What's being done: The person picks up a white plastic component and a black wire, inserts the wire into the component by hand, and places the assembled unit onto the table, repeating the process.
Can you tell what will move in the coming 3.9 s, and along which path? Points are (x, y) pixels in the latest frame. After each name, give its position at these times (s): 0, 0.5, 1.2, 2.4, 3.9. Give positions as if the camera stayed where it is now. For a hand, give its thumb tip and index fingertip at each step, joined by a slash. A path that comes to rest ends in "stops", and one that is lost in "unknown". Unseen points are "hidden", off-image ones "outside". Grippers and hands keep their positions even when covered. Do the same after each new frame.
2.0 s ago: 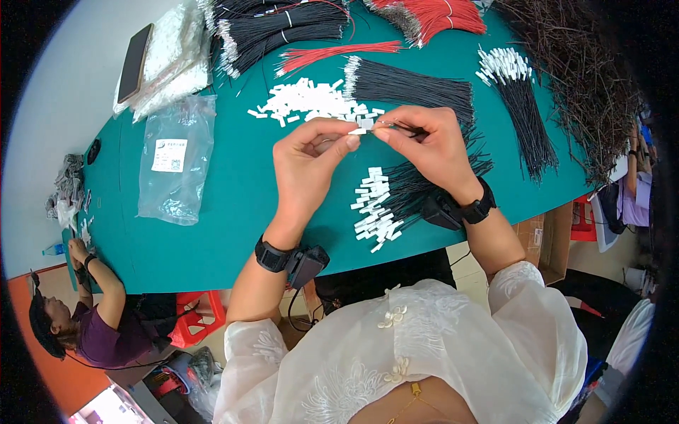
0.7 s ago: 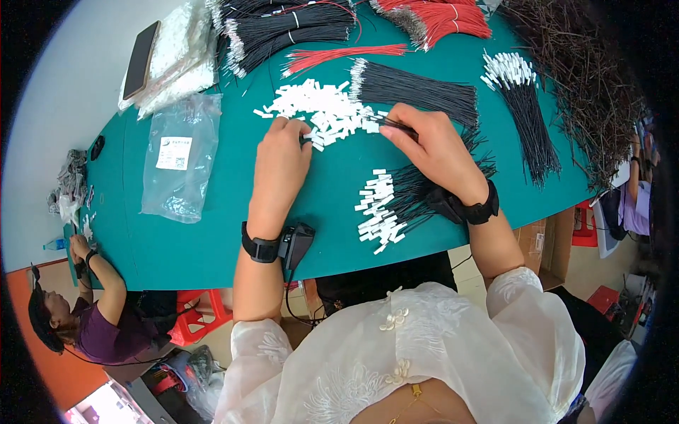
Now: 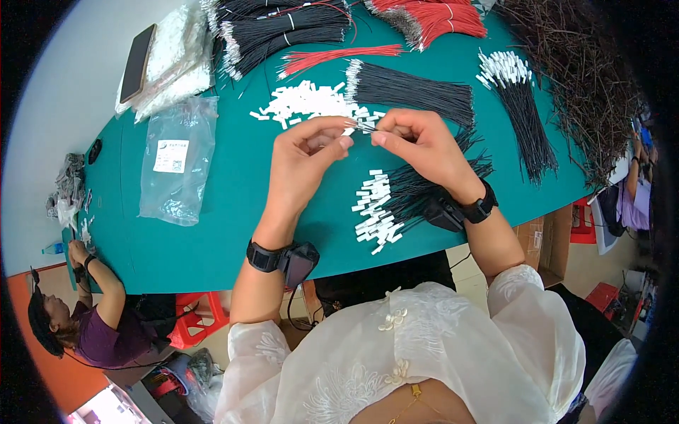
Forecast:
small bunch of black wires: (401, 135) (404, 133) (415, 125) (413, 127) (410, 133)
left hand: (350, 141)/(350, 124) (350, 138)/(346, 119) (352, 136)/(350, 121) (337, 131)/(340, 131) (350, 142)/(349, 139)

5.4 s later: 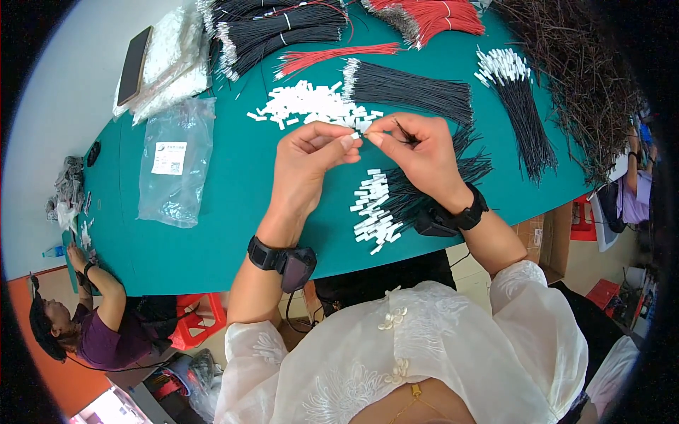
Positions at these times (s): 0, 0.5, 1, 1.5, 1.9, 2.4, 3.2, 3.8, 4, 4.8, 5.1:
white plastic connector: (354, 136) (355, 138) (354, 137) (374, 175) hidden hidden hidden hidden hidden hidden hidden
white plastic connector: hidden hidden hidden hidden (312, 144) (314, 147) (345, 131) (347, 137) (353, 135) (346, 129) (346, 127)
small bunch of black wires: (408, 137) (406, 140) (404, 138) (402, 124) (400, 130) (399, 130) (402, 134) (406, 130) (407, 128) (415, 123) (415, 123)
left hand: (349, 139)/(348, 131) (347, 139)/(349, 132) (345, 135)/(348, 131) (367, 171)/(360, 165) (315, 148)/(307, 139) (312, 153)/(305, 145) (342, 134)/(343, 128) (346, 138)/(344, 134) (348, 137)/(348, 131) (344, 135)/(347, 121) (340, 134)/(341, 119)
right hand: (373, 137)/(373, 135) (373, 140)/(372, 134) (377, 141)/(374, 133) (401, 128)/(410, 126) (379, 130)/(383, 130) (375, 134)/(378, 133) (377, 137)/(374, 133) (375, 136)/(373, 132) (376, 135)/(376, 132) (381, 130)/(382, 126) (383, 131)/(382, 127)

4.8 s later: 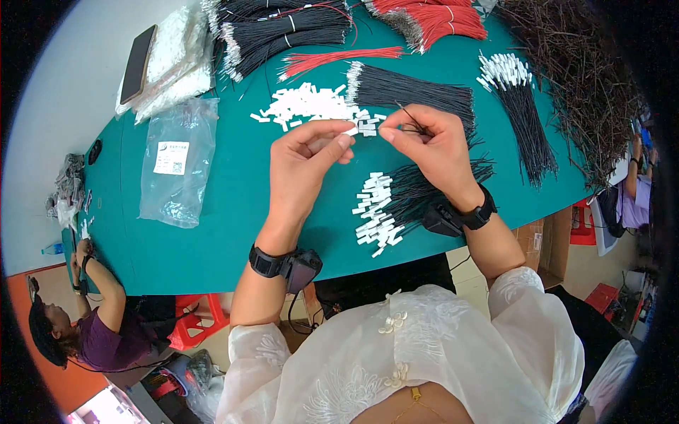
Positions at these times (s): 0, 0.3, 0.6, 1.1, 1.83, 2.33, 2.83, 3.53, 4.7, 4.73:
white plastic connector: (350, 132) (349, 131) (344, 130) (349, 131) (355, 137) (358, 138) (356, 138) (358, 147) (368, 174) (368, 174)
small bunch of black wires: (418, 127) (418, 127) (418, 129) (420, 129) (416, 136) (412, 139) (409, 142) (403, 146) (403, 136) (403, 138)
left hand: (347, 139)/(350, 125) (344, 137)/(345, 122) (344, 137)/(341, 122) (342, 133)/(344, 126) (345, 135)/(351, 135) (349, 136)/(354, 138) (348, 136)/(353, 137) (353, 142)/(354, 146) (347, 151)/(345, 142) (348, 149)/(347, 140)
right hand: (384, 134)/(385, 130) (387, 135)/(386, 130) (385, 136)/(385, 132) (386, 137)/(387, 132) (387, 142)/(384, 136) (377, 144)/(379, 138) (376, 143)/(379, 138) (378, 151)/(378, 143) (386, 137)/(391, 139) (384, 139)/(388, 140)

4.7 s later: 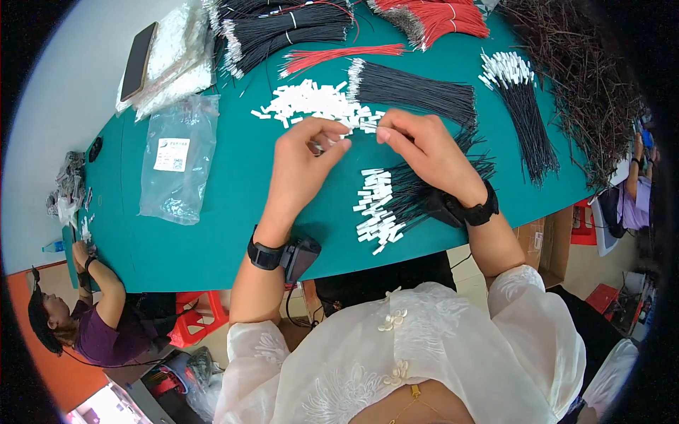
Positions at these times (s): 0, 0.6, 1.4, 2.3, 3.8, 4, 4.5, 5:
white plastic connector: hidden hidden (317, 148) (331, 120) (350, 131) (352, 134) (354, 138) (360, 139)
left hand: (349, 146)/(347, 137) (349, 136)/(348, 132) (313, 151)/(314, 143) (331, 125)/(330, 112) (343, 134)/(343, 128) (344, 135)/(343, 129) (349, 140)/(346, 135) (351, 140)/(348, 134)
right hand: (385, 136)/(389, 138) (380, 138)/(381, 137) (383, 135)/(382, 130) (384, 134)/(383, 128) (382, 136)/(382, 129) (382, 138)/(380, 131) (381, 143)/(380, 140) (376, 148)/(376, 142)

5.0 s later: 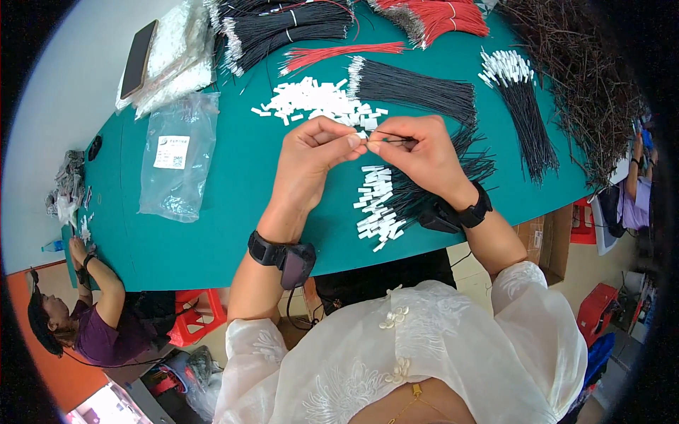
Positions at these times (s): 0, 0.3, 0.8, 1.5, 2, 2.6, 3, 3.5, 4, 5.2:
white plastic connector: (361, 136) (361, 135) (373, 163) hidden hidden hidden hidden hidden hidden hidden
white plastic connector: hidden hidden hidden (348, 119) (344, 123) (345, 122) (343, 119) (345, 121) (347, 122) (352, 134)
small bunch of black wires: (403, 141) (407, 131) (401, 136) (414, 128) (411, 127) (403, 130) (404, 128) (405, 128) (406, 128) (400, 136)
left hand: (352, 136)/(349, 131) (355, 139)/(351, 133) (365, 159)/(367, 150) (349, 127)/(349, 120) (337, 122)/(339, 115) (337, 123)/(337, 117) (339, 124)/(337, 115) (342, 129)/(339, 113) (345, 130)/(343, 115) (350, 141)/(348, 127)
right hand: (377, 144)/(376, 139) (384, 138)/(381, 130) (408, 137)/(414, 131) (390, 126)/(389, 125) (391, 128)/(388, 122) (389, 130)/(386, 122) (390, 129)/(387, 121) (391, 127)/(388, 119) (391, 128)/(388, 120) (384, 137)/(381, 128)

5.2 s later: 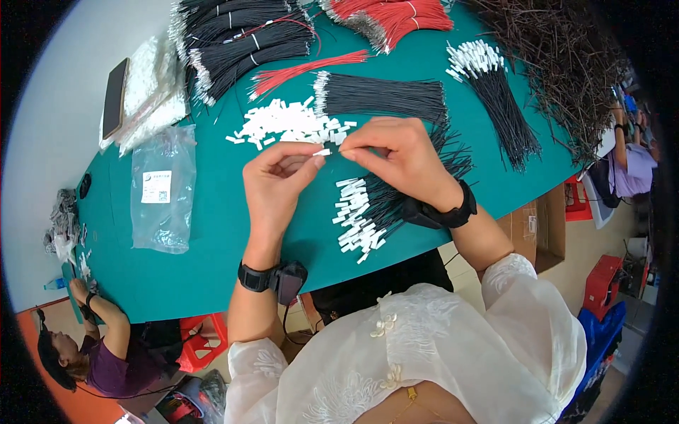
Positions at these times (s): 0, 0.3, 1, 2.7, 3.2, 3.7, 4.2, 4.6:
white plastic connector: (321, 153) (327, 154) (351, 189) hidden hidden hidden hidden hidden
thicker bunch of black wires: hidden hidden (381, 102) (382, 93) (383, 89) (333, 144) stops
left hand: (320, 159)/(316, 146) (323, 161)/(320, 148) (351, 190)/(352, 177) (340, 169)/(340, 164) (340, 165)/(339, 160) (303, 139)/(313, 136) (314, 145)/(327, 144) (309, 143)/(316, 137)

